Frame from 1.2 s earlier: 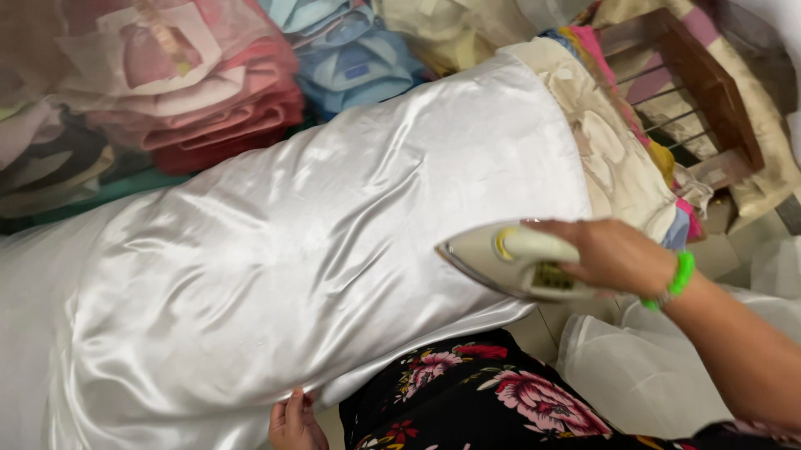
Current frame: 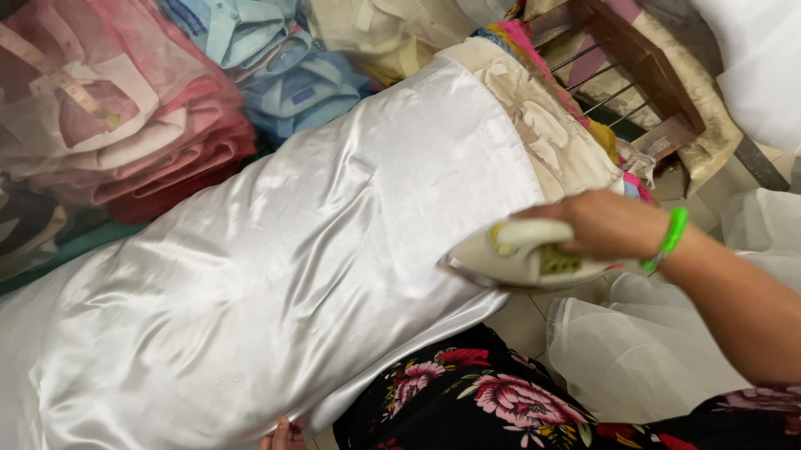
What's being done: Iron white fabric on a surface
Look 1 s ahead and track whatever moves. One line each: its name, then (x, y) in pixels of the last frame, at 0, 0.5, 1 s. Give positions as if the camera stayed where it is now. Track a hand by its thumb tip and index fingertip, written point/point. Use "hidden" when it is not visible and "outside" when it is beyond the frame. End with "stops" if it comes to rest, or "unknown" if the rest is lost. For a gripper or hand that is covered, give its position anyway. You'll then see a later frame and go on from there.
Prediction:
cream electric clothes iron: (526, 255) (619, 75) (603, 70)
right hand: (553, 246)/(510, 220) (642, 62)/(649, 45) (598, 20)/(627, 6)

